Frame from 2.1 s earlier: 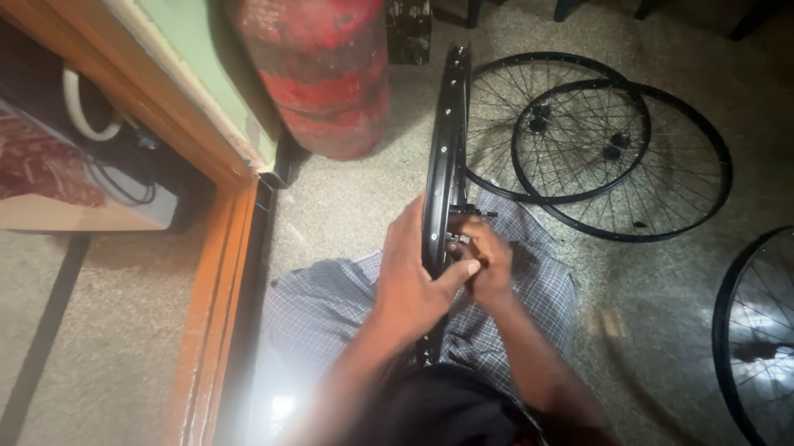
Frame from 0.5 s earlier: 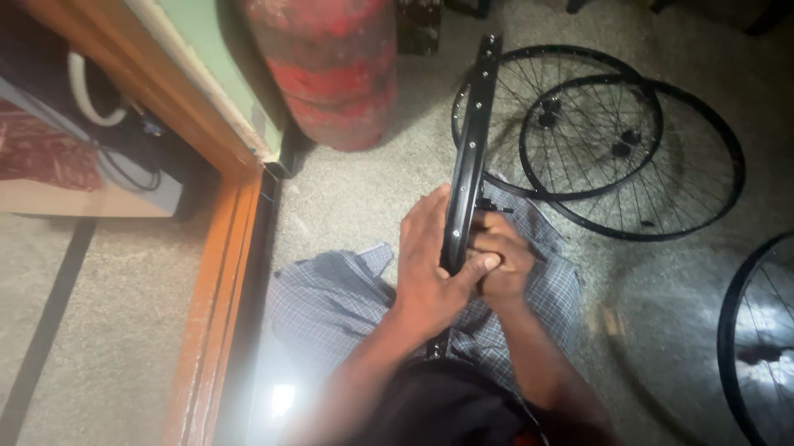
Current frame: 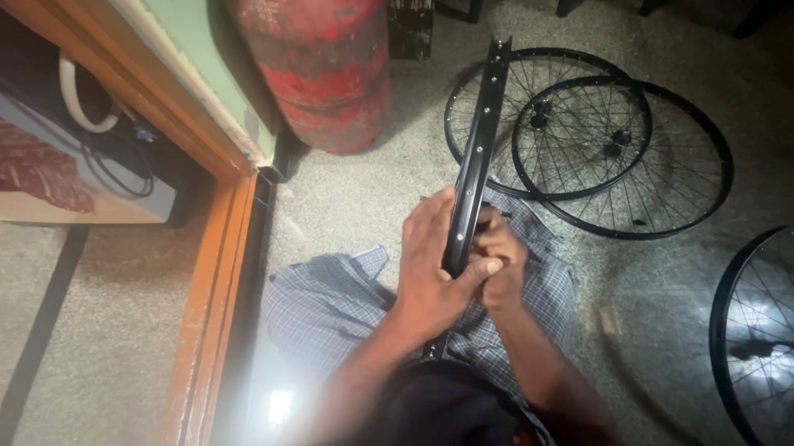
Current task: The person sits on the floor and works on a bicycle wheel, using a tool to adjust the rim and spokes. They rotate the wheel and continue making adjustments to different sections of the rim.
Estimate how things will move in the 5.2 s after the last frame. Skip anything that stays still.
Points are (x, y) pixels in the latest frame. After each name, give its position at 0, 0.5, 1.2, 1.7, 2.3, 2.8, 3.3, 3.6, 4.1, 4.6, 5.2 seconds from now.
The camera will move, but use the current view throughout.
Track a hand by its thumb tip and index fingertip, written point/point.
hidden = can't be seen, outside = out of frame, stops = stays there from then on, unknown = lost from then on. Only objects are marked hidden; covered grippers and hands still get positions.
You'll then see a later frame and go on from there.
black spoked bicycle wheel: (466, 204) (468, 204) (470, 204) (470, 207) (469, 206) (461, 210) (458, 213) (457, 209) (453, 207) (445, 218) (448, 220)
left hand: (496, 267)/(453, 197) (497, 265)/(455, 196) (501, 271)/(465, 201) (499, 275)/(464, 202) (490, 260)/(472, 213) (482, 256)/(455, 192) (479, 262)/(437, 197) (482, 263)/(447, 199) (474, 255)/(439, 189) (456, 278)/(440, 236) (467, 247)/(427, 185)
right hand: (481, 250)/(481, 249) (451, 235)/(453, 226) (480, 253)/(481, 244) (478, 244)/(475, 239) (473, 237)/(469, 223) (471, 238)/(465, 232) (463, 241)/(451, 222) (455, 226)/(457, 213) (459, 242)/(458, 232) (463, 223)/(461, 209) (456, 225)/(451, 212)

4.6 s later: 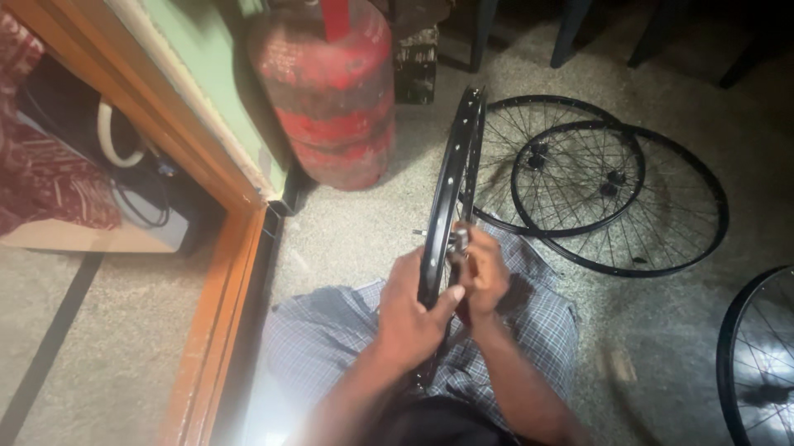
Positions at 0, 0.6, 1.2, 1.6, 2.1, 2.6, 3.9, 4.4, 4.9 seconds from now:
small metal spoke wrench: (460, 238) hidden hidden hidden (486, 231) hidden hidden hidden hidden
left hand: (457, 295)/(441, 255) (466, 265)/(429, 206) (479, 273)/(438, 215) (482, 275)/(451, 218) (480, 282)/(451, 221) (468, 279)/(436, 218) (472, 279)/(444, 215) (472, 268)/(438, 209) (479, 279)/(448, 215)
right hand: (465, 245)/(463, 232) (458, 246)/(453, 234) (440, 249)/(443, 243) (457, 261)/(454, 234) (480, 239)/(476, 228) (456, 231)/(447, 217) (468, 229)/(469, 221) (455, 252)/(451, 236) (467, 243)/(462, 235)

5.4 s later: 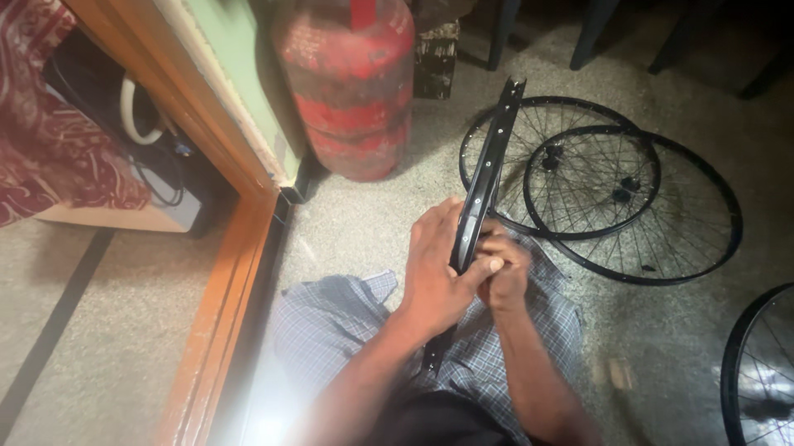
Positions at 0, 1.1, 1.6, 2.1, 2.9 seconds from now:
left hand: (494, 266)/(465, 204) (497, 309)/(468, 241) (500, 262)/(470, 196) (500, 266)/(477, 208) (507, 266)/(476, 206)
right hand: (486, 248)/(477, 243) (479, 234)/(472, 229) (491, 241)/(494, 236) (487, 256)/(485, 250) (482, 245)/(486, 230)

